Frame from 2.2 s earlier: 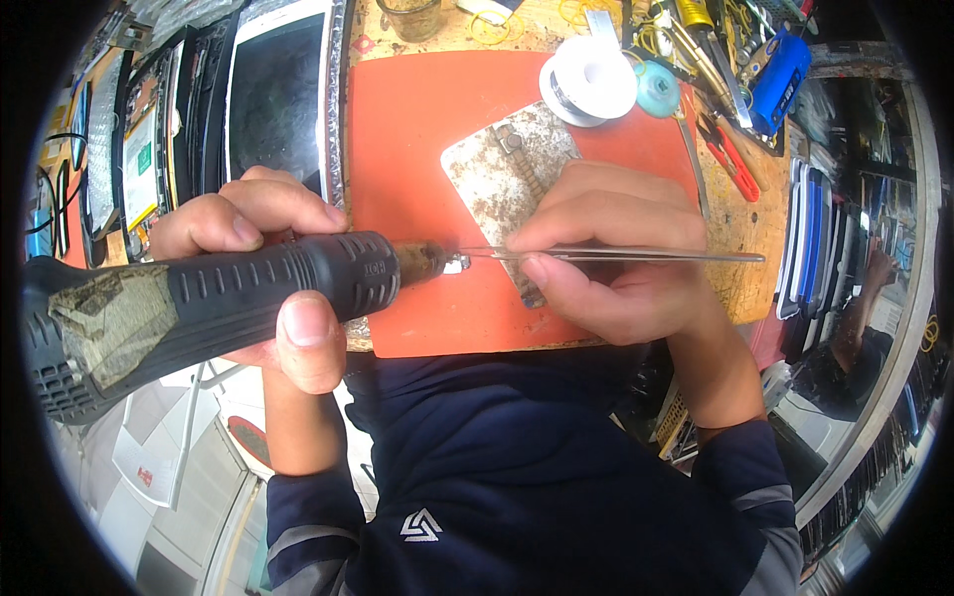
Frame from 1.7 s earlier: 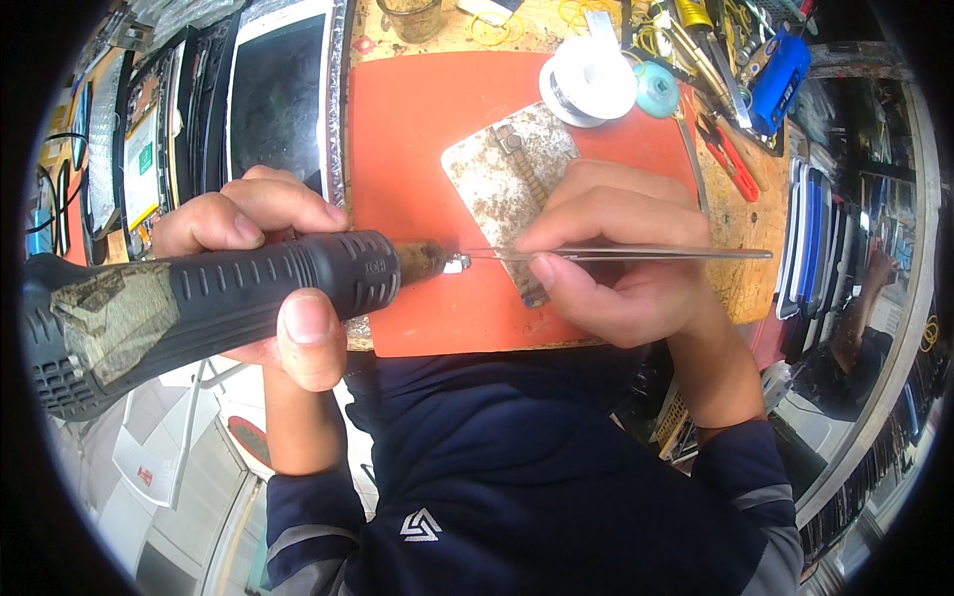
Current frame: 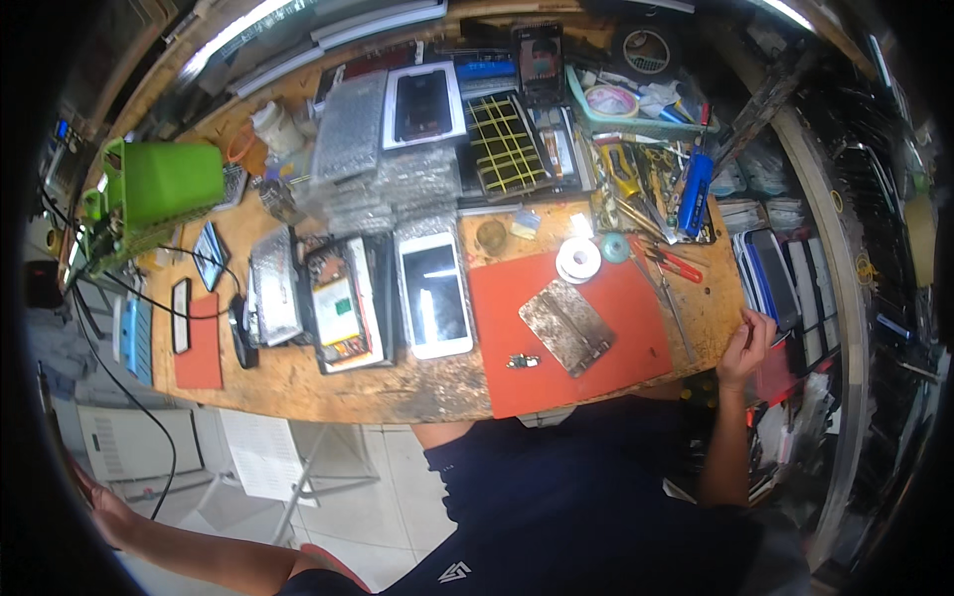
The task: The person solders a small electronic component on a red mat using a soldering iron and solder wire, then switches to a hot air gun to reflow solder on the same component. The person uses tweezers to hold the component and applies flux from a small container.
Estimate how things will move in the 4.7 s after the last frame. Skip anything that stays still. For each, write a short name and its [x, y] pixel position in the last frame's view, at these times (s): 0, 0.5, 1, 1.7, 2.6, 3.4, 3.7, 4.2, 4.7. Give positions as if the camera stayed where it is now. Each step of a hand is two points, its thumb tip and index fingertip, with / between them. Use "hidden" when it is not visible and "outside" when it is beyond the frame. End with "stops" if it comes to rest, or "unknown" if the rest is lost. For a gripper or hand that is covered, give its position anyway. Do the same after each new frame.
white solder wire spool: [578, 261] [578, 261] [578, 261] [578, 261] [584, 248] [217, 88] hidden hidden hidden
right hand: [743, 323]/[745, 309] [742, 298]/[752, 286] [747, 299]/[755, 285] [733, 315]/[749, 301] [573, 266]/[580, 229] [715, 323]/[718, 309] [714, 331]/[713, 323] [699, 331]/[701, 322] [694, 327]/[696, 321]

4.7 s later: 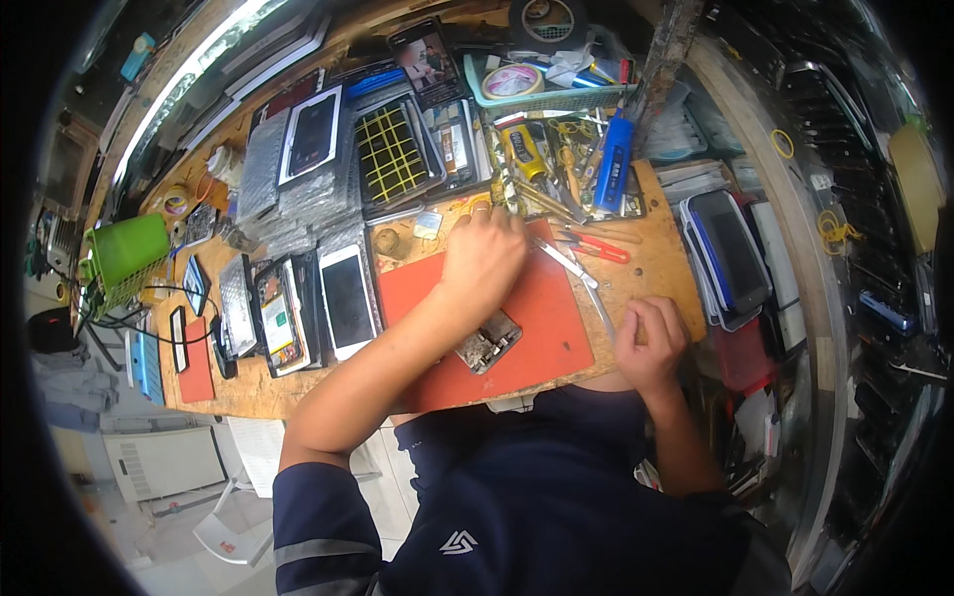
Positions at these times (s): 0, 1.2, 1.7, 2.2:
small brown flux jar: [391, 243] [375, 247] [199, 255] hidden
left hand: [504, 239]/[499, 234] [383, 262]/[357, 250] [217, 249]/[204, 258] [232, 240]/[222, 245]
right hand: [635, 313]/[633, 306] [641, 309]/[638, 301] [649, 308]/[644, 300] [661, 307]/[656, 299]

